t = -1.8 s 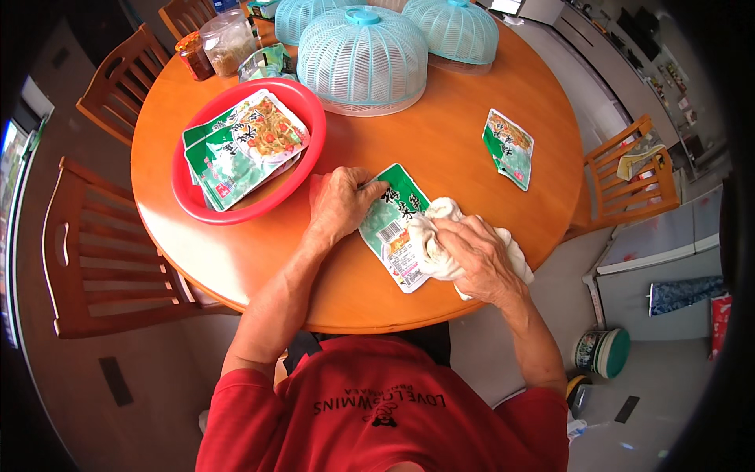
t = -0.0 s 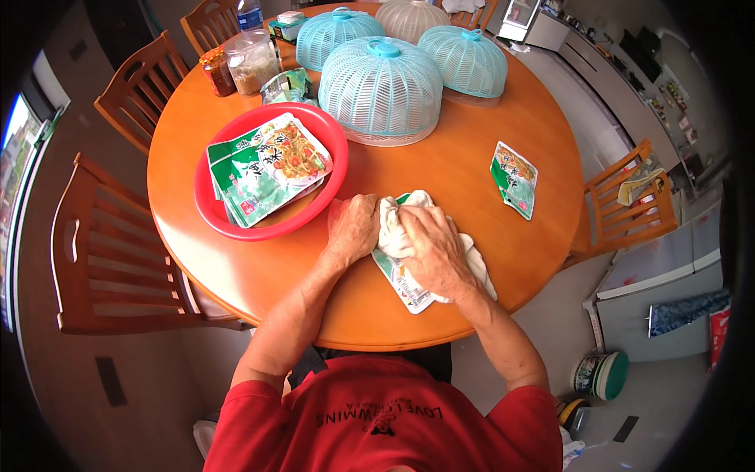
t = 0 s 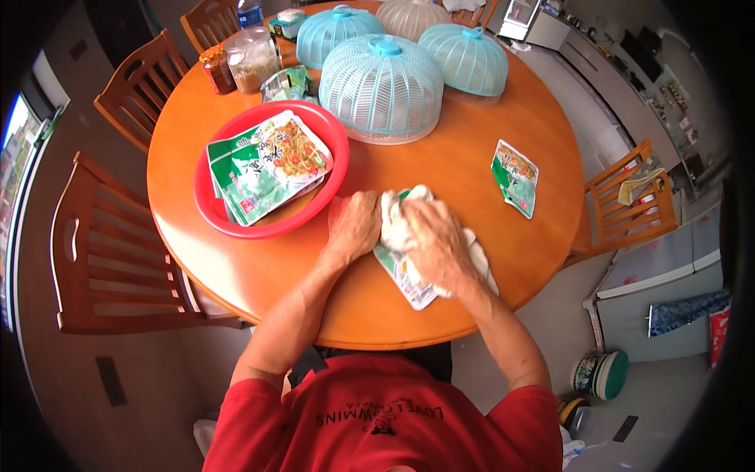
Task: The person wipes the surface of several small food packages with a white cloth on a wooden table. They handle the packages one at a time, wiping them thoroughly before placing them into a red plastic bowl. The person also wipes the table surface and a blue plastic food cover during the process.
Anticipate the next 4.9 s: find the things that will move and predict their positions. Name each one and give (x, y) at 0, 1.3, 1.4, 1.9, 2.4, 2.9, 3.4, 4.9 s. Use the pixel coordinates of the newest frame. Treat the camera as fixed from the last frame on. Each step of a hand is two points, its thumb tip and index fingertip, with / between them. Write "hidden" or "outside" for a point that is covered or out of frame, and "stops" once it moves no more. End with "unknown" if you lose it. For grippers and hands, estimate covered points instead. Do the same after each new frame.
white cloth: (427, 238) (490, 263) (494, 259) (494, 258) (495, 262) (497, 267) (500, 267) (445, 265)
green and white food packet: (408, 257) (436, 212) (443, 207) (254, 127) (255, 142) stops
green and white food packet: (516, 177) (516, 177) (516, 177) (516, 177) (516, 177) (515, 178) (501, 180) (443, 272)
left hand: (388, 198)/(377, 211) (410, 198)/(395, 203) (412, 194)/(399, 198) (217, 129)/(222, 139) (261, 140)/(241, 107) (491, 208)/(503, 182) (466, 193)/(482, 186) (392, 308)/(411, 288)
right hand: (414, 238)/(408, 204) (486, 271)/(489, 244) (493, 267)/(496, 239) (490, 269)/(495, 242) (493, 273)/(499, 245) (486, 262)/(500, 243) (496, 264)/(511, 244) (421, 297)/(428, 261)

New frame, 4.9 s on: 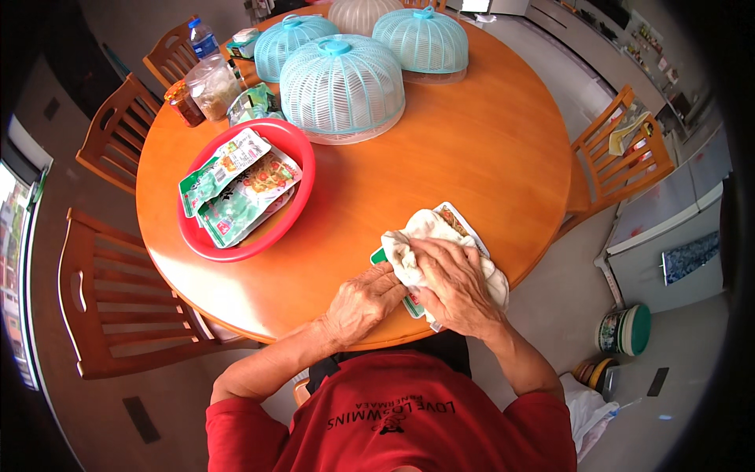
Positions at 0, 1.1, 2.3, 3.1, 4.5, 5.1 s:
white cloth: (434, 253) (445, 245) (445, 253) (463, 269) (424, 226) (427, 269)
green and white food packet: (432, 260) (418, 268) (410, 261) (418, 267) (421, 281) (426, 303)
left hand: (390, 304)/(406, 281) (396, 289)/(405, 280) (411, 301)/(419, 273) (397, 293)/(414, 273) (414, 336)/(418, 307) (410, 347)/(413, 317)
right hand: (415, 288)/(415, 251) (436, 252)/(428, 222) (436, 262)/(418, 237) (455, 288)/(442, 265) (400, 233)/(391, 215) (414, 284)/(403, 259)

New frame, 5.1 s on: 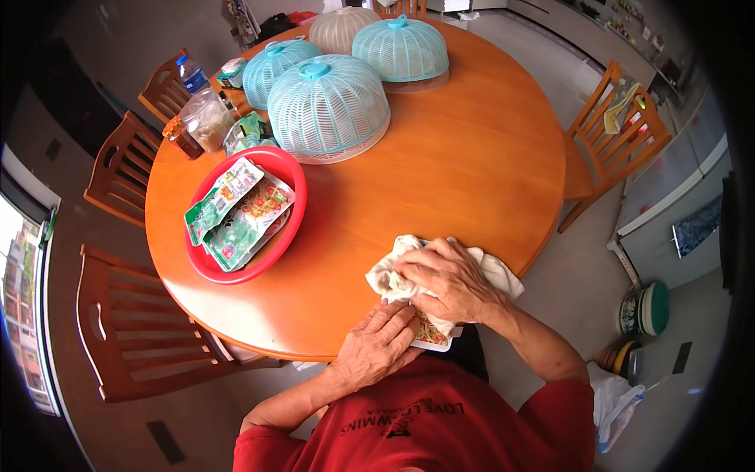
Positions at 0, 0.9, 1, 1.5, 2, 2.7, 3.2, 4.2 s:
white cloth: (427, 274) (411, 253) (408, 252) (457, 212) (410, 227) (422, 259) (446, 205) (487, 224)
green and white food packet: (427, 307) (422, 238) (420, 239) (411, 245) (406, 241) (409, 233) (403, 208) (416, 231)
left hand: (417, 351)/(417, 322) (371, 246)/(383, 241) (372, 248)/(385, 242) (374, 245)/(392, 239) (366, 242)/(393, 236) (364, 235)/(384, 232) (364, 233)/(386, 230) (384, 246)/(398, 245)
right hand: (416, 289)/(401, 266) (387, 254)/(379, 230) (381, 254)/(373, 230) (438, 199)/(442, 184) (382, 215)/(378, 199) (409, 255)/(395, 235) (428, 177)/(431, 165) (474, 203)/(478, 187)

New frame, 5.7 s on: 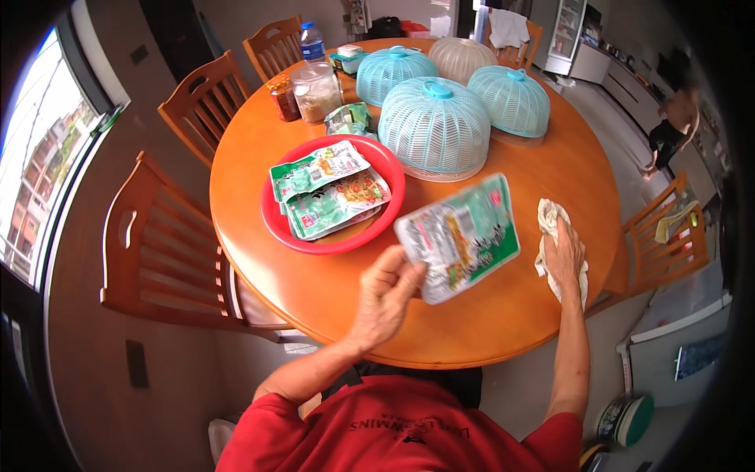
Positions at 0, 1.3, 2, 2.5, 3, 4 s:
white cloth: (557, 244) (499, 237) (443, 252) (406, 224) (343, 228) (313, 274)
green and white food packet: (459, 237) (285, 133) stops
red plastic bowl: (333, 195) (333, 195) (331, 204) (262, 181) (276, 155) (277, 143)
left hand: (419, 262)/(425, 250) (322, 234)/(301, 199) (277, 228)/(288, 228) (222, 206)/(235, 208) (243, 178)/(254, 182) (261, 251)/(251, 229)
right hand: (549, 236)/(559, 217) (477, 229)/(487, 203) (431, 269)/(417, 242) (381, 220)/(384, 189) (326, 239)/(311, 212) (292, 308)/(273, 300)

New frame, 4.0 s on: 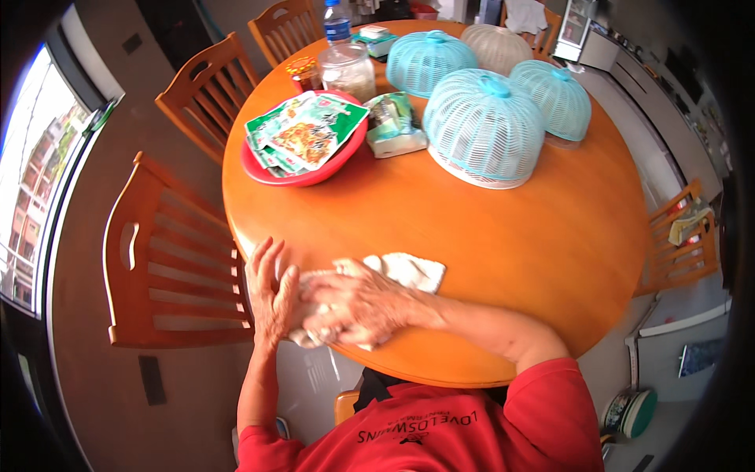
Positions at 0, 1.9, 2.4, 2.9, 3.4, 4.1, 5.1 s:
white cloth: (360, 295) (543, 241) (592, 304) (389, 330) (411, 206) (560, 269) (578, 300)
light blue mesh food cover: (484, 127) (484, 127) (484, 127) (484, 127) (484, 127) (531, 162) (542, 258)
left hand: (295, 270)/(280, 243) (335, 299)/(319, 272) (342, 304)/(340, 280) (304, 318)/(295, 284) (326, 309)/(318, 289) (450, 181)/(432, 166) (491, 256)/(480, 201)
right hand: (337, 334)/(316, 327) (524, 241)/(533, 212) (574, 309)/(597, 284) (369, 370)/(344, 340) (386, 205)/(387, 176) (551, 265)/(558, 239) (572, 297)/(576, 267)

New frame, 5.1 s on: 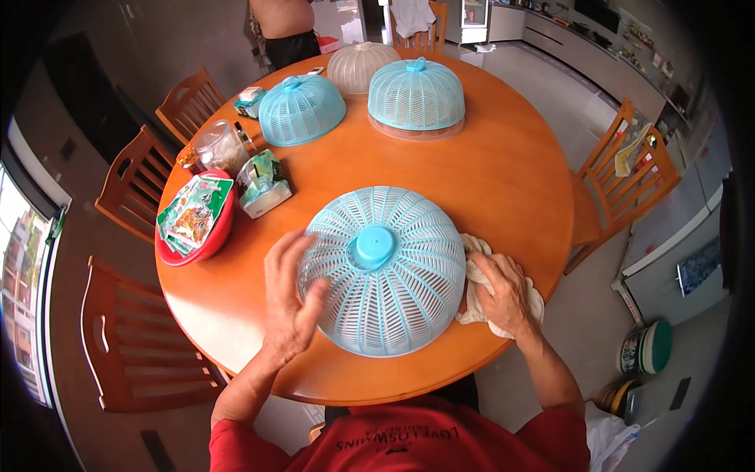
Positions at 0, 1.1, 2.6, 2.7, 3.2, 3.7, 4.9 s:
white cloth: (490, 286) (512, 263) (380, 246) (379, 237) (326, 245) (358, 219) (448, 238)
light blue mesh food cover: (381, 269) (384, 281) (361, 256) (360, 258) (358, 270) (361, 266) (382, 257)
left hand: (328, 282)/(309, 236) (385, 310)/(360, 245) (393, 336)/(372, 280) (397, 337)/(377, 281) (405, 343)/(400, 289) (407, 345)/(400, 295) (388, 359)/(388, 285)
right hand: (483, 284)/(473, 255) (506, 290)/(518, 267) (384, 268)/(358, 239) (383, 255)/(360, 231) (287, 254)/(308, 257) (322, 222)/(343, 230) (432, 224)/(425, 219)

